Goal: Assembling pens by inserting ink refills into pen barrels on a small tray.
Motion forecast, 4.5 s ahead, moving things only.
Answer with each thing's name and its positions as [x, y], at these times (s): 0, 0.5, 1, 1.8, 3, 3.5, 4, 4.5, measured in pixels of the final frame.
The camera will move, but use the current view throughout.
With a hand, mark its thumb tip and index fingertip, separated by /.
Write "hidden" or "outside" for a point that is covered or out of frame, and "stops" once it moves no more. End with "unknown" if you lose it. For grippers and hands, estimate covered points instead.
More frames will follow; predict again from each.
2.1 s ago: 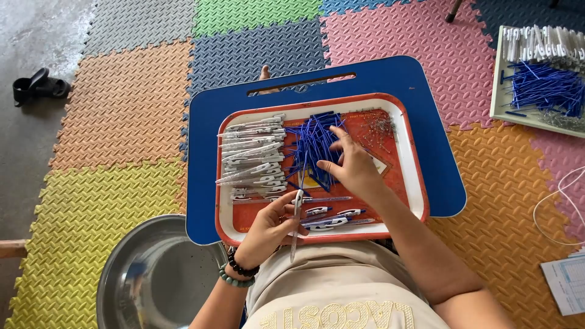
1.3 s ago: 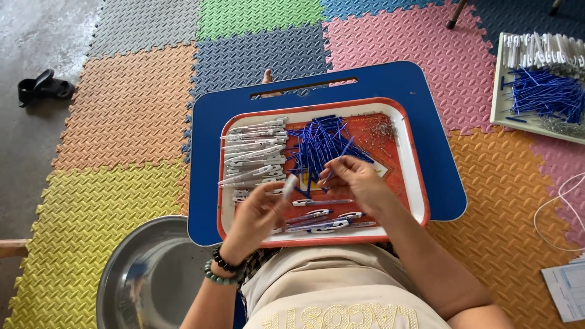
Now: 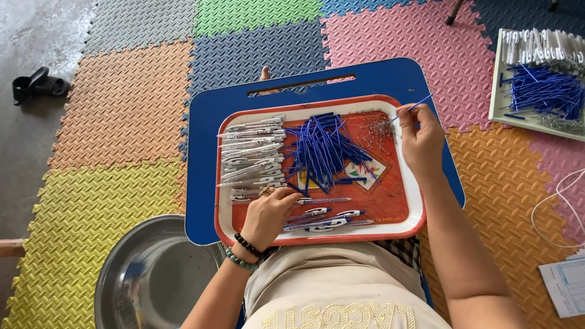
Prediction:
clear pen with white clip: [323, 200] [318, 199] [286, 208] [310, 207] stops
blue ink refill: [410, 108] [359, 174] [357, 182] [351, 199] [352, 187] [346, 177] [342, 183] [345, 206]
left hand: [297, 203]/[300, 197] [302, 214]/[301, 203] [268, 187]/[276, 184] [311, 209]/[309, 185] stops
right hand: [403, 110]/[399, 114] [353, 177]/[349, 182] [351, 187]/[348, 187] [320, 204]/[326, 199] [327, 188]/[332, 184] [323, 175]/[318, 168] [316, 195]/[318, 189] [312, 205]/[318, 202]

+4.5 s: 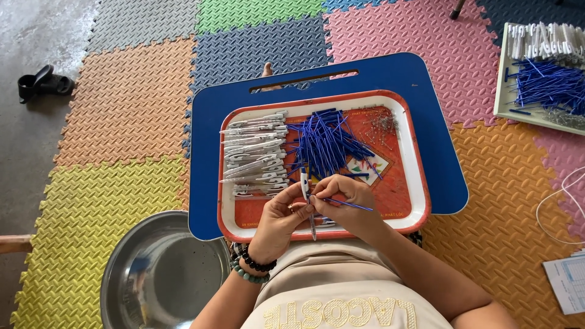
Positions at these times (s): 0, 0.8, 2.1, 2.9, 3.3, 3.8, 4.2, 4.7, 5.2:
clear pen with white clip: [308, 205] [309, 207] [292, 211] [287, 222] [281, 199] [248, 159] hidden hidden hidden
blue ink refill: [346, 204] [342, 208] hidden [319, 179] [348, 156] [405, 106] [404, 112] [365, 176] [374, 173]
left hand: [311, 207]/[307, 182] [312, 209]/[304, 184] [291, 201]/[297, 191] [291, 210]/[299, 208] [281, 201]/[280, 172] [246, 158]/[252, 153] [255, 167]/[259, 158] [311, 216]/[313, 205] [312, 218]/[314, 210]
right hand: [312, 202]/[317, 200] [311, 201]/[320, 200] [322, 164]/[314, 160] [331, 167]/[324, 170] [353, 151]/[350, 150] [407, 103]/[407, 101] [403, 109]/[405, 110] [360, 172]/[360, 171] [370, 174]/[371, 171]

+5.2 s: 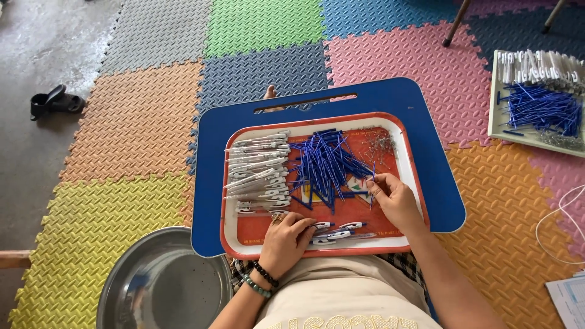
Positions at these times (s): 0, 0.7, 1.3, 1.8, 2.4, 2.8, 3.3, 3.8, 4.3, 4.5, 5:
clear pen with white clip: [313, 228] [313, 228] [313, 228] [312, 229] [306, 214] [312, 222] [317, 223] [314, 222] [310, 222] [309, 224] [312, 232]
blue ink refill: [373, 185] [372, 185] [372, 187] [371, 188] [357, 195] [354, 205] [354, 219] [347, 234] [346, 211] [349, 197] [351, 193]
left hand: [312, 228]/[314, 221] [312, 229]/[314, 221] [314, 232]/[315, 226] [312, 230]/[315, 224] [310, 223]/[308, 197] [314, 220]/[315, 194] [316, 227]/[313, 198] [316, 224]/[313, 196] [308, 221]/[311, 198] [309, 225]/[310, 199] [315, 237]/[319, 213]
right hand: [369, 185]/[370, 183] [369, 188]/[370, 184] [368, 190]/[369, 185] [367, 190]/[368, 185] [339, 211]/[337, 205] [326, 216]/[329, 208] [321, 222]/[324, 216] [320, 223]/[320, 217] [318, 219]/[321, 210] [324, 204]/[327, 202] [325, 199]/[326, 203]

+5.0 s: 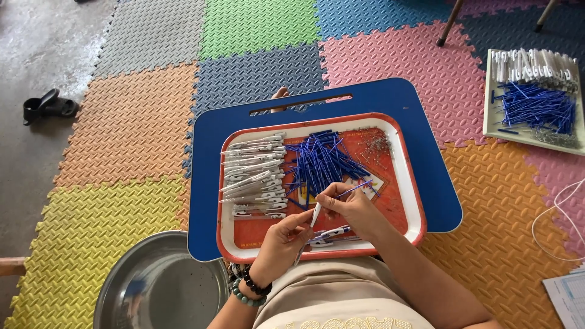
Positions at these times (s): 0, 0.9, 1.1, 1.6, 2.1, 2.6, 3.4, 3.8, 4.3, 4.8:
clear pen with white clip: [308, 230] [296, 238] [292, 240] [298, 232] [277, 220] [247, 176] hidden hidden hidden hidden
blue ink refill: [347, 192] [363, 142] [364, 141] [328, 184] [324, 193] [371, 139] hidden hidden hidden hidden
left hand: [311, 236]/[316, 212] [297, 234]/[299, 203] [291, 233]/[295, 203] [300, 215]/[307, 202] [286, 206]/[295, 202] [241, 177]/[245, 166] [306, 247]/[303, 231] [297, 238]/[301, 230] [301, 240]/[301, 229] [302, 241]/[303, 232]
right hand: [321, 198]/[322, 202] [341, 136]/[338, 145] [340, 135]/[340, 145] [316, 171]/[304, 184] [312, 201]/[304, 201] [367, 139]/[363, 137] [343, 209]/[350, 206] [347, 184]/[351, 183] [335, 184]/[341, 184] [344, 187]/[338, 167]

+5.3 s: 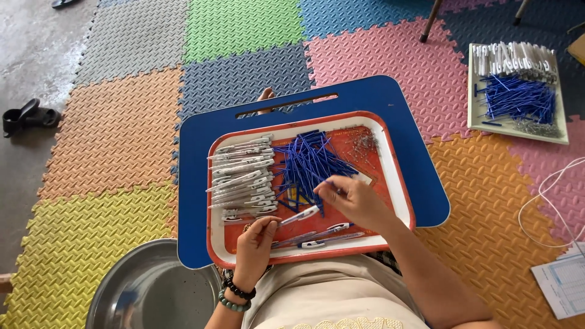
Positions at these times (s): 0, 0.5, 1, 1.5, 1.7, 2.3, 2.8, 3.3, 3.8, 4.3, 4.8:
clear pen with white clip: [292, 218] [297, 227] [290, 226] [298, 223] [298, 223] [299, 223] [297, 225] [298, 238] [291, 235] [284, 224] [239, 167]
blue ink refill: [327, 186] [314, 207] [335, 189] [332, 216] [330, 220] [326, 231] [322, 203] [319, 179] [298, 186] [316, 176] [386, 120]
left hand: [276, 227]/[280, 220] [298, 235]/[304, 217] [291, 227]/[295, 212] [297, 224]/[295, 201] [298, 224]/[294, 200] [300, 220]/[293, 200] [298, 221]/[294, 202] [298, 238]/[299, 218] [291, 231]/[290, 210] [286, 230]/[288, 208] [239, 172]/[244, 163]
right hand: [320, 193]/[317, 194] [304, 220]/[302, 205] [321, 202]/[323, 200] [303, 220]/[308, 215] [301, 221]/[305, 217] [301, 219]/[303, 220] [305, 182]/[309, 171] [335, 147]/[329, 151] [306, 173]/[300, 179] [318, 174]/[315, 175] [380, 122]/[381, 124]

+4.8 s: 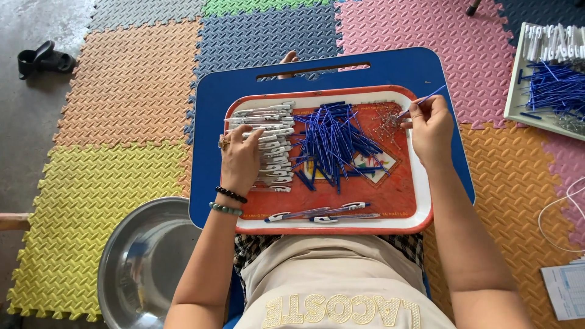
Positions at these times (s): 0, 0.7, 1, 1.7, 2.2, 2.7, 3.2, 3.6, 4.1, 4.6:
clear pen with white clip: [297, 214] [297, 214] [297, 214] [299, 212] [298, 207] [283, 201] [296, 173] [303, 195] [317, 203] [318, 201]
blue ink refill: [421, 101] [390, 141] [350, 183] [326, 168] [311, 159] [361, 179] [368, 162] [384, 170] [355, 202] [353, 207]
left hand: [256, 143]/[262, 133] [302, 163]/[302, 152] [284, 222]/[282, 208] [281, 221]/[277, 212] [281, 211]/[282, 205] [261, 194]/[267, 194] [265, 174]/[273, 165] [282, 171]/[295, 159] [305, 182]/[316, 169] [309, 184]/[317, 169]
right hand: [415, 102]/[415, 104] [388, 152]/[387, 144] [360, 186]/[357, 182] [309, 184]/[308, 187] [322, 158]/[321, 159] [376, 187]/[373, 184] [368, 159]/[360, 168] [355, 173]/[359, 169] [319, 202]/[326, 198] [319, 198]/[324, 197]

